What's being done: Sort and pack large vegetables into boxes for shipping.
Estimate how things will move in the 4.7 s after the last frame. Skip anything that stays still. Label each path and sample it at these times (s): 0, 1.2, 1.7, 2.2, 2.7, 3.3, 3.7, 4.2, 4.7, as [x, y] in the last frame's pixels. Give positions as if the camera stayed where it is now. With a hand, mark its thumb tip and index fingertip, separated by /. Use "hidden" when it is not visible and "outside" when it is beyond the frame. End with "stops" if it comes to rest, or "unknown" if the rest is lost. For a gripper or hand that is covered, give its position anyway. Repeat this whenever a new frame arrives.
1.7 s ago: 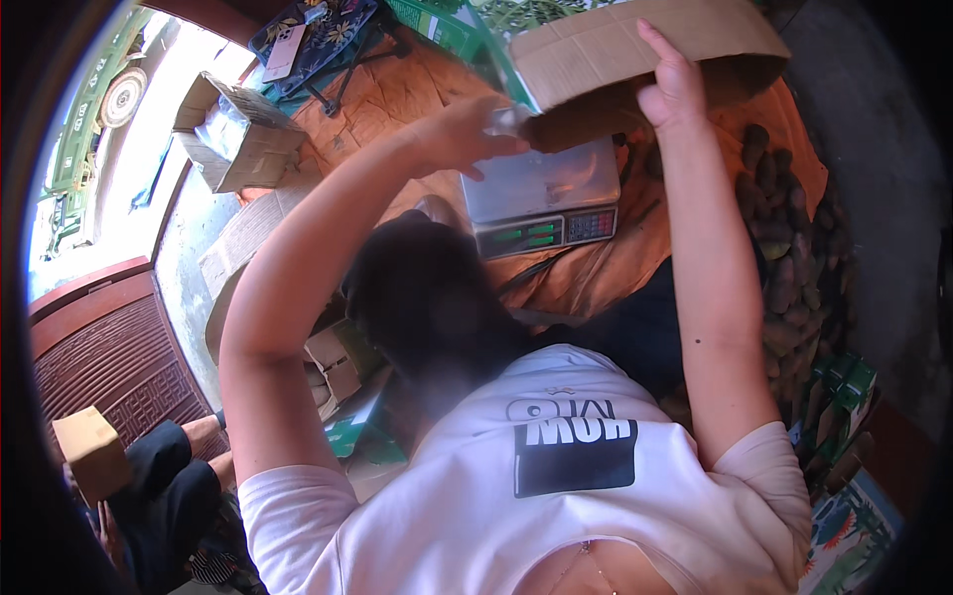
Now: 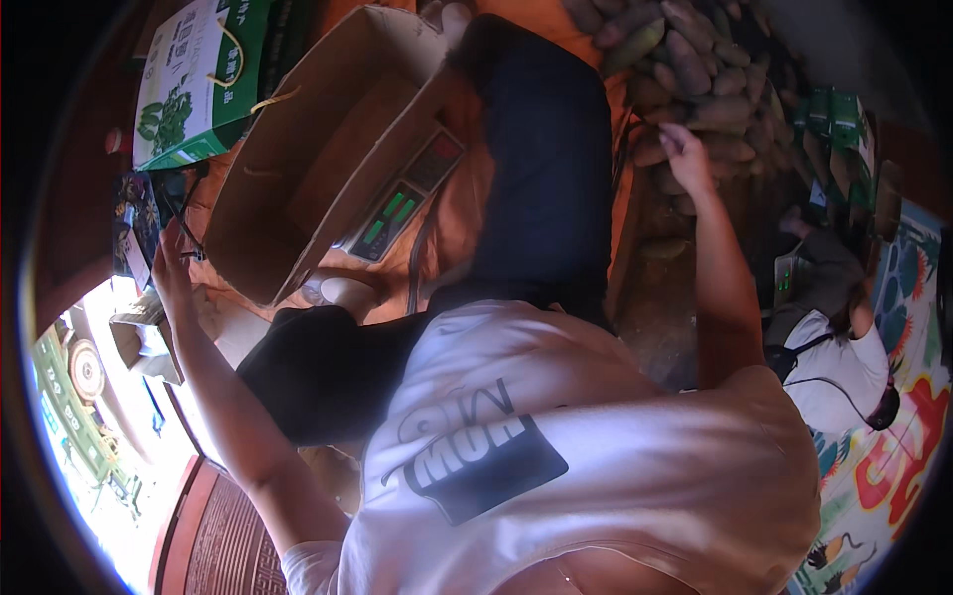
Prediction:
open cardboard box with yellow handles: [335, 149] [335, 149] [335, 149] [335, 149] [335, 149] [310, 151] [316, 159] [330, 155] [329, 148]
greenish radish with thin root: hidden hidden hidden hidden [733, 63] [354, 151] [335, 175] [350, 181] [350, 181]
left hand: [162, 232]/[171, 219] [214, 332]/[213, 324] [220, 328]/[223, 320] [194, 325]/[190, 307] [179, 193]/[181, 175] [202, 236]/[201, 195] [204, 243]/[202, 200] [210, 219]/[206, 187] [189, 187]/[185, 162]
right hand: [660, 131]/[659, 119] [648, 235]/[649, 241] [646, 237]/[668, 234] [611, 198]/[608, 196] [734, 58]/[717, 46] [319, 172]/[297, 154] [311, 201]/[295, 190] outside [630, 198]/[623, 191]

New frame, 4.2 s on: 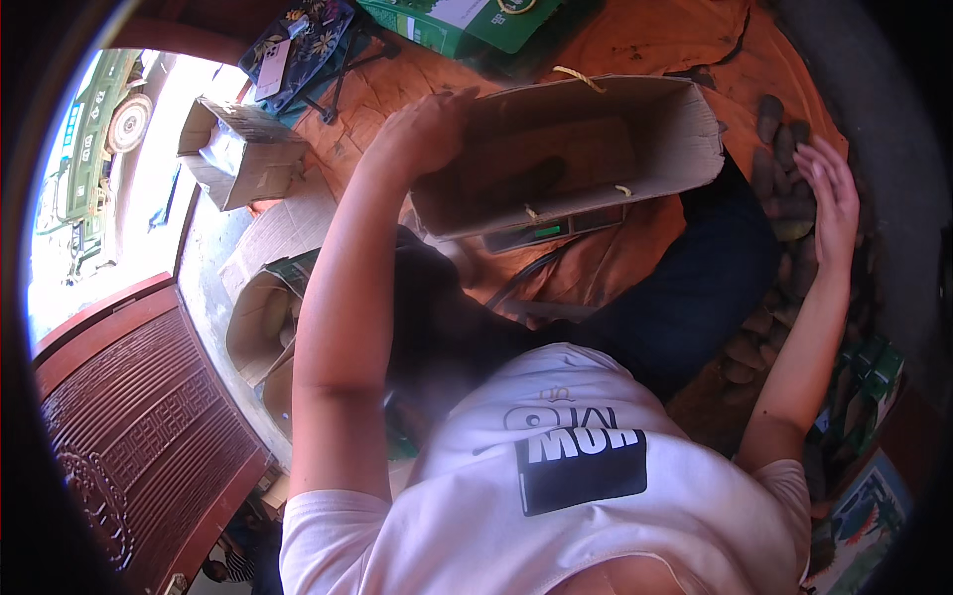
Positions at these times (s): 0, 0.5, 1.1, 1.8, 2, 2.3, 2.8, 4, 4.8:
open cardboard box with yellow handles: [566, 156] [568, 150] [568, 150] [568, 150] [568, 150] [568, 150] [568, 150] [567, 156] [595, 166]
muddy tapered radish: hidden hidden [752, 352] [752, 352] [750, 347] [705, 348] [815, 309] [511, 163] [508, 156]
left hand: [459, 117]/[473, 87] [470, 73]/[479, 48] [342, 158]/[337, 144] [341, 175]/[331, 173] [355, 171]/[346, 167] [388, 149]/[384, 136] [476, 88]/[482, 62] [453, 122]/[485, 93] [437, 87]/[434, 74]
right hand: [814, 164]/[809, 140] [709, 344]/[707, 335] [735, 326]/[736, 329] [747, 333]/[730, 352] [743, 334]/[729, 347] [712, 340]/[704, 341] [823, 318]/[817, 313] [524, 166]/[504, 141] [721, 325]/[719, 318]

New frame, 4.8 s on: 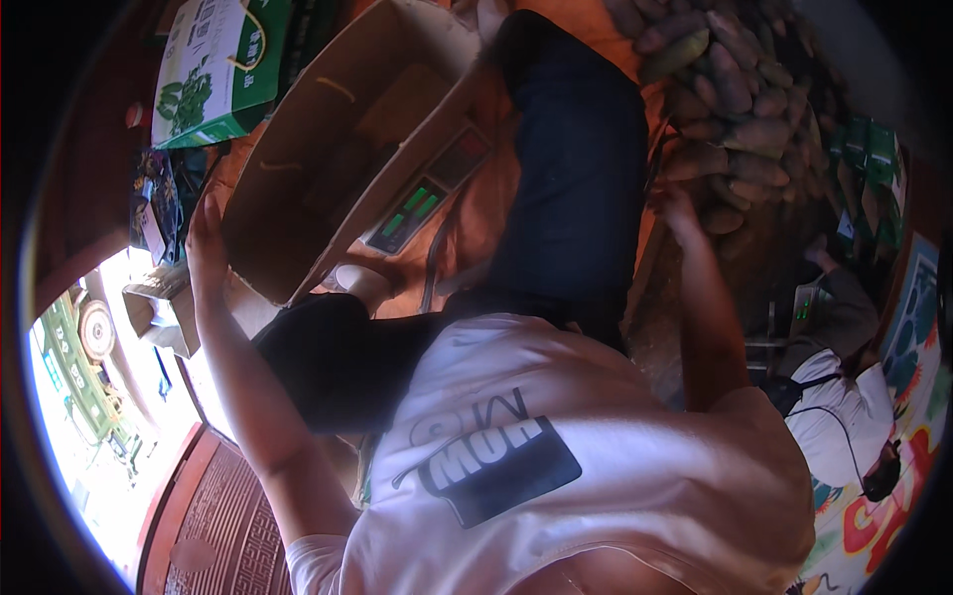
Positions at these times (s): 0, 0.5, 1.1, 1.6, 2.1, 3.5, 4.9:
long muddy radish: [722, 220] [722, 220] [719, 223] [715, 215] [705, 230] outside [394, 98]
left hand: [209, 200]/[209, 185] [202, 255]/[201, 247] [211, 334]/[208, 324] [210, 339]/[212, 335] [190, 318]/[193, 313] [232, 207]/[227, 181] [232, 206]/[227, 171]
right hand: [655, 193]/[650, 186] [672, 214]/[671, 206] [699, 207]/[711, 206] [703, 195]/[703, 197] [691, 215]/[693, 228] [501, 51]/outside [730, 22]/[757, 1]

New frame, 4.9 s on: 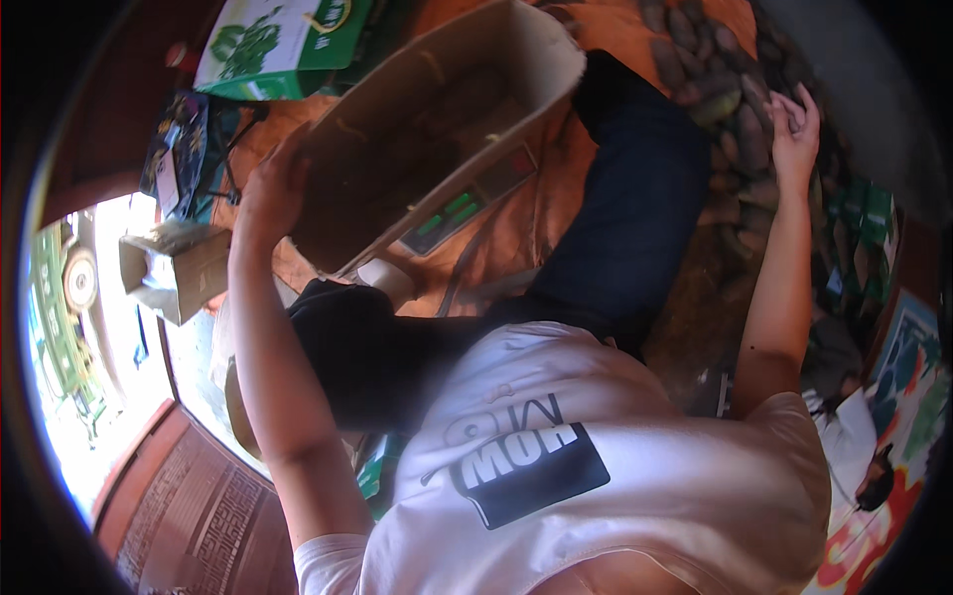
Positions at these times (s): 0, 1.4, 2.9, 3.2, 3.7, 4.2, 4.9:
large thick muddy radish: hidden [698, 208] [721, 203] [789, 114] [454, 72] [482, 131] [482, 131]
left hand: [303, 159]/[306, 121] [254, 268]/[257, 257] [240, 185]/[240, 151] [279, 131]/[276, 95] [306, 152]/[307, 116] [291, 166]/[309, 116] [300, 129]/[300, 96]
right hand: [777, 98]/[799, 83] [705, 198]/[719, 228] [707, 218]/[744, 212] [770, 133]/[818, 118] [468, 89]/[394, 36] [463, 123]/[420, 102] [714, 199]/[717, 187]

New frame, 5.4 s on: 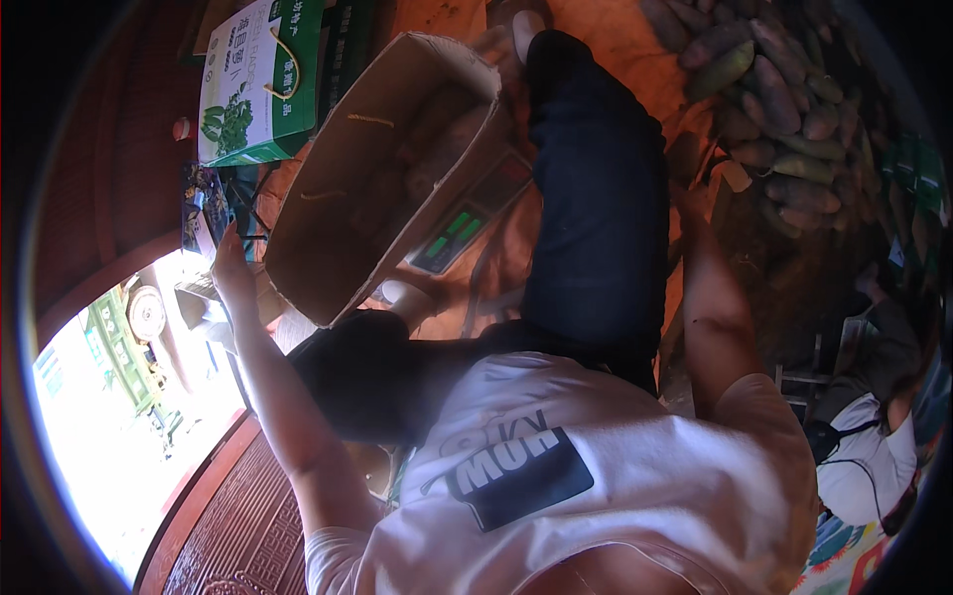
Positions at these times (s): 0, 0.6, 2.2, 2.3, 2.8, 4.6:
open cardboard box with yellow handles: [384, 176] [384, 176] [379, 182] [382, 182] [380, 196] [383, 186]
left hand: [237, 235]/[234, 221] [229, 236]/[226, 224] [269, 245]/[278, 225] [269, 243]/[278, 224] [269, 240]/[270, 218] [242, 359]/[235, 349]
right hand: [668, 179]/[697, 181] [653, 150]/[684, 168] [352, 240]/[330, 203] [349, 236]/[324, 203] [584, 14]/outside [772, 249]/[786, 268]

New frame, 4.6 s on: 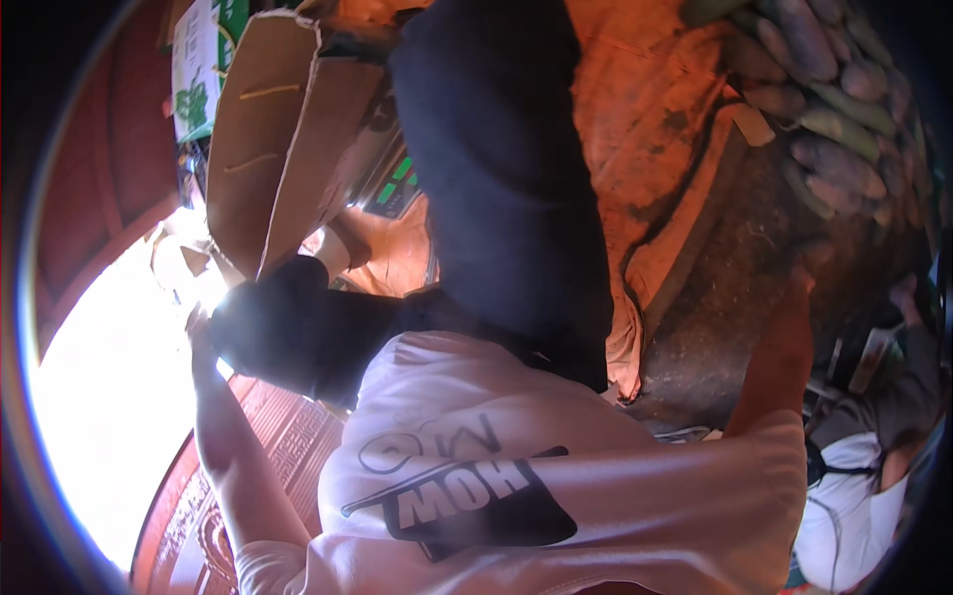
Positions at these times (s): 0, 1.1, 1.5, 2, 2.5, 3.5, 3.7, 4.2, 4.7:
open cardboard box with yellow handles: [290, 141] [290, 141] [290, 141] [298, 157] [303, 157] [322, 148] stops
oblong muddy radish: hidden hidden [821, 198] [353, 51] [360, 84] stops
left hand: [214, 306]/[212, 298] [179, 249]/[176, 237] [184, 211]/[180, 195] [216, 205]/[216, 186] [217, 211]/[222, 198] [214, 197]/[210, 178] [215, 190]/[214, 173] [219, 185]/[216, 167] [231, 112]/[242, 92]
right hand: [793, 235]/[810, 262] [677, 261]/[724, 267] [770, 222]/[826, 225] [226, 191]/[190, 150] [258, 143]/[242, 132] [642, 194]/[646, 181] [661, 222]/[664, 212] [673, 240]/[682, 231] [606, 59]/[623, 63]

